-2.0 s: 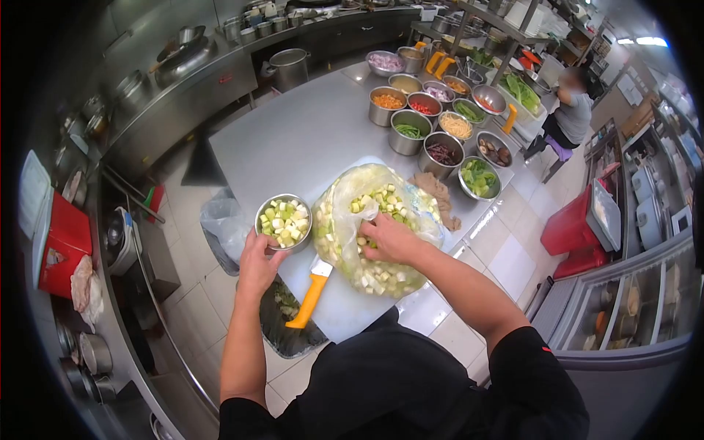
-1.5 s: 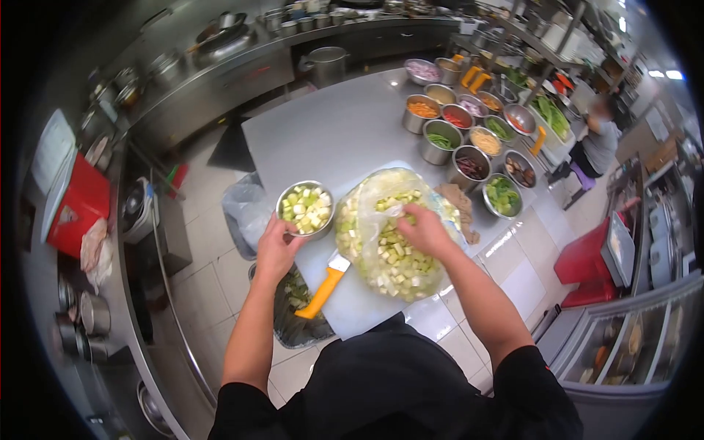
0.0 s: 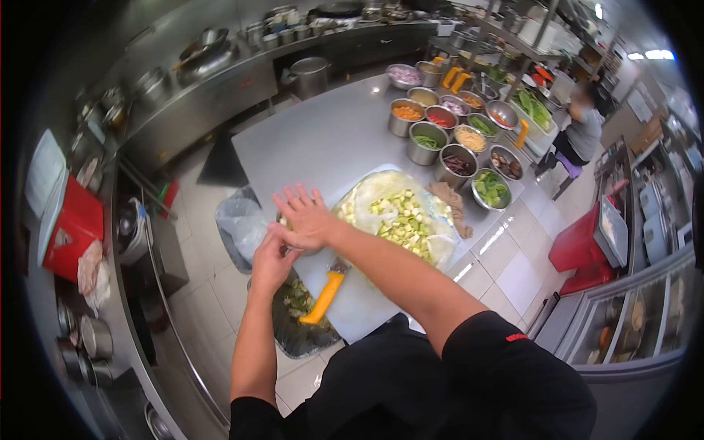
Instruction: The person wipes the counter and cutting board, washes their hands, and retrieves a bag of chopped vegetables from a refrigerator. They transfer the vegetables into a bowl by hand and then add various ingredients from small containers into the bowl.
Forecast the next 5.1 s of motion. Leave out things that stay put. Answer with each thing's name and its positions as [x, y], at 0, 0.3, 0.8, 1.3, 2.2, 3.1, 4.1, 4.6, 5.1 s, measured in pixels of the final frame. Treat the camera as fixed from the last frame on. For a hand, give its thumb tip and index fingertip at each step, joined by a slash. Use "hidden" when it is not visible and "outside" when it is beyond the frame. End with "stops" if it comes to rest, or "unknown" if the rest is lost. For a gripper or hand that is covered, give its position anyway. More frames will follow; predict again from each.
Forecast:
steel cup of chopped scallions: [286, 229] [318, 188] [450, 124] [363, 132] hidden hidden hidden hidden hidden
left hand: [299, 249]/[288, 239] [327, 208]/[315, 196] [453, 142]/[440, 139] [371, 139]/[359, 143] [486, 80]/[474, 80] [566, 105]/[559, 103] [561, 129]/[546, 121] [561, 127]/[547, 116] [561, 123]/[551, 118]
right hand: [274, 227]/[281, 194] [305, 172]/[314, 151] [547, 127]/[534, 126] [535, 140]/[529, 143] [585, 140]/[582, 141] [584, 96]/[584, 98] [531, 67]/[529, 67] [540, 57]/[539, 57] [563, 71]/[561, 69]

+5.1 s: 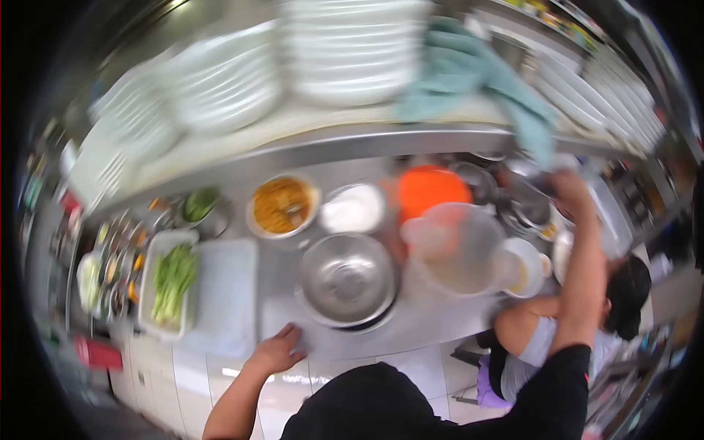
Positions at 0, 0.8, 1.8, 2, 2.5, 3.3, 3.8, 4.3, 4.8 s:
steel mixing bowl: [526, 180] [148, 335] [73, 322] [71, 311] [70, 300] [74, 294] [73, 290] stops
left hand: [303, 356]/[295, 330] [138, 379]/[122, 356] [78, 332]/[74, 333] [75, 322]/[71, 321] [74, 311]/[69, 309] [76, 307]/[72, 303] [74, 303]/[70, 298] stops
right hand: [553, 195]/[550, 185] [141, 322]/[144, 319] [83, 292]/[85, 286] [88, 300]/[88, 286] [82, 286]/[83, 284] [88, 293]/[88, 291] [84, 286]/[85, 284] [76, 280]/[78, 278] [81, 286]/[82, 283]

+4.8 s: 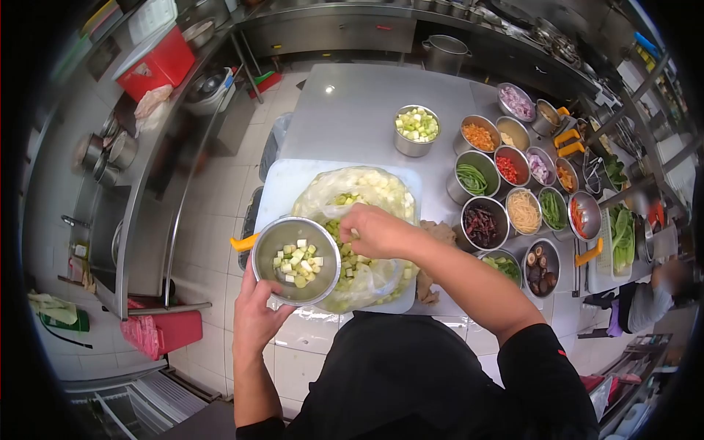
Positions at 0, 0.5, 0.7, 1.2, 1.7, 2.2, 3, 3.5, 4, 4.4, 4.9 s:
steel mixing bowl: [296, 260] [323, 236] [322, 240] [416, 236] [480, 240] [506, 205] [515, 209] [489, 204] [480, 246] [486, 247] [512, 219]
left hand: [298, 299]/[278, 292] [317, 283]/[298, 272] [318, 287]/[298, 273] [401, 281]/[391, 263] [467, 279]/[461, 265] [494, 240]/[491, 223] [501, 243]/[495, 229] [484, 245]/[478, 237] [493, 283]/[486, 282] [498, 284]/[492, 283] [521, 256]/[517, 251]
right hand: [354, 248]/[344, 240] [426, 136]/[422, 128] [493, 131]/[492, 128] [544, 213]/[542, 205] [529, 216]/[521, 206] [547, 201]/[540, 188] [515, 214]/[515, 210] [578, 124]/[574, 120] [542, 130]/[542, 119] [540, 124]/[538, 127] [552, 99]/[551, 109]

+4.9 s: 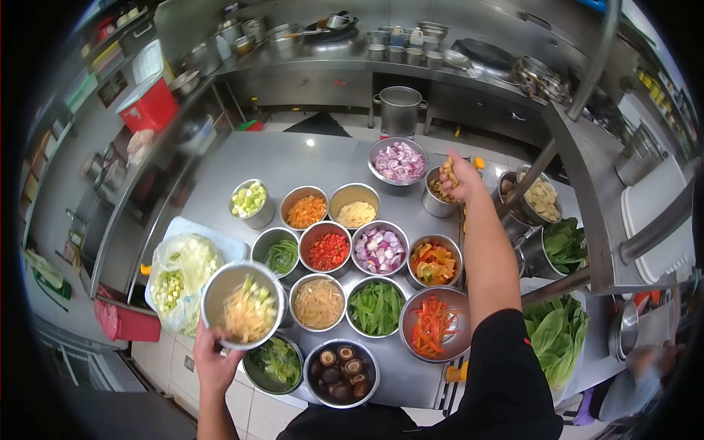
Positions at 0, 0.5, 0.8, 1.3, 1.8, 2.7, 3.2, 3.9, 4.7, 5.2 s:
steel mixing bowl: [243, 305] [327, 244] [303, 265] [284, 274] [292, 268] [237, 276] [190, 286] [135, 300] [145, 281] [185, 198]
left hand: [246, 344]/[230, 335] [324, 286]/[304, 275] [299, 310]/[283, 296] [284, 316]/[267, 303] [291, 308]/[274, 298] [233, 309]/[219, 299] [179, 316]/[170, 303] [141, 324]/[133, 319] [146, 308]/[137, 299] [181, 220]/[176, 216]
right hand: [442, 149]/[440, 163] [331, 186]/[329, 190] [428, 171]/[433, 171] [438, 185]/[441, 182] [401, 164]/[397, 159] [312, 296]/[315, 291] [185, 269]/[187, 265] [183, 303]/[181, 298] [141, 263]/[142, 250] [246, 223]/[257, 214]

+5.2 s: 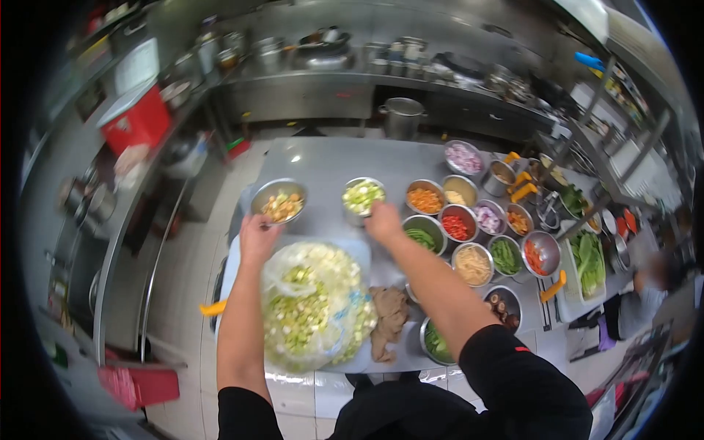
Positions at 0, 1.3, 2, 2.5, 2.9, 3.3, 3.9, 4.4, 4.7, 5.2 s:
steel cup of chopped scallions: [363, 200] [553, 186] [513, 187] [513, 189] [513, 189] [513, 189] [508, 187] stops
steel mixing bowl: [278, 202] [295, 208] stops
steel cup of fried garlic cloves: [498, 177] [506, 170] [510, 157] [500, 156] [498, 161] stops
left hand: [281, 229]/[268, 225] [506, 179]/[500, 177] [479, 168]/[472, 166] [463, 197]/[454, 192] [498, 213]/[488, 207] [479, 206]/[473, 196] [477, 205]/[470, 199] [479, 206]/[473, 202] [475, 204]/[468, 199] [435, 195]/[425, 196]
right hand: [364, 220]/[374, 210] [558, 203]/[563, 201] [513, 196]/[518, 195] [505, 180]/[502, 160] [502, 174]/[496, 168] [511, 199]/[501, 170] [509, 203]/[502, 184] [500, 196]/[496, 174] [487, 190]/[479, 182] [477, 193]/[470, 194]

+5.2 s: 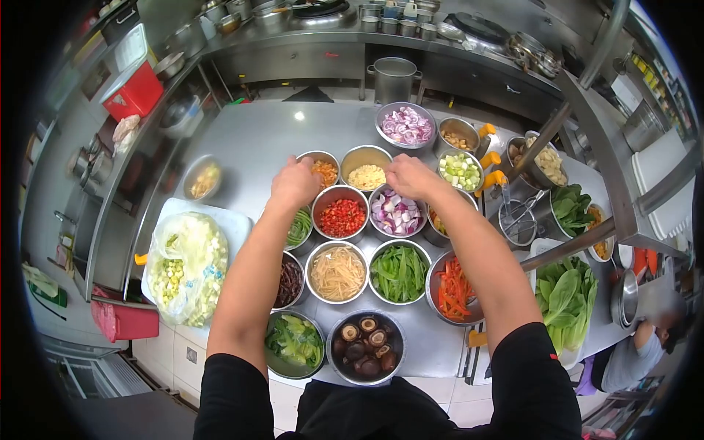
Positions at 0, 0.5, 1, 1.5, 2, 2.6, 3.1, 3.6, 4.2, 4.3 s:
plastic bag of chopped scallions: [187, 267] [187, 267] [187, 267] [187, 267] [187, 267] [187, 267] [187, 267] [188, 272] [210, 260] [206, 262]
left hand: [315, 173]/[310, 173] [326, 188]/[314, 191] [304, 181]/[292, 167] [293, 182]/[288, 170] [290, 181]/[287, 168] [289, 174]/[282, 171] [150, 267]/[138, 227] [176, 396]/[176, 392] [175, 317]/[169, 296] [174, 315]/[171, 299]
right hand: [390, 174]/[388, 173] [383, 176]/[392, 173] [380, 179]/[399, 174] [366, 176]/[388, 174] [364, 177]/[382, 177] [401, 164]/[409, 165] [236, 211]/[245, 178] [130, 282]/[135, 265] [184, 257]/[183, 243] [175, 249]/[178, 239]

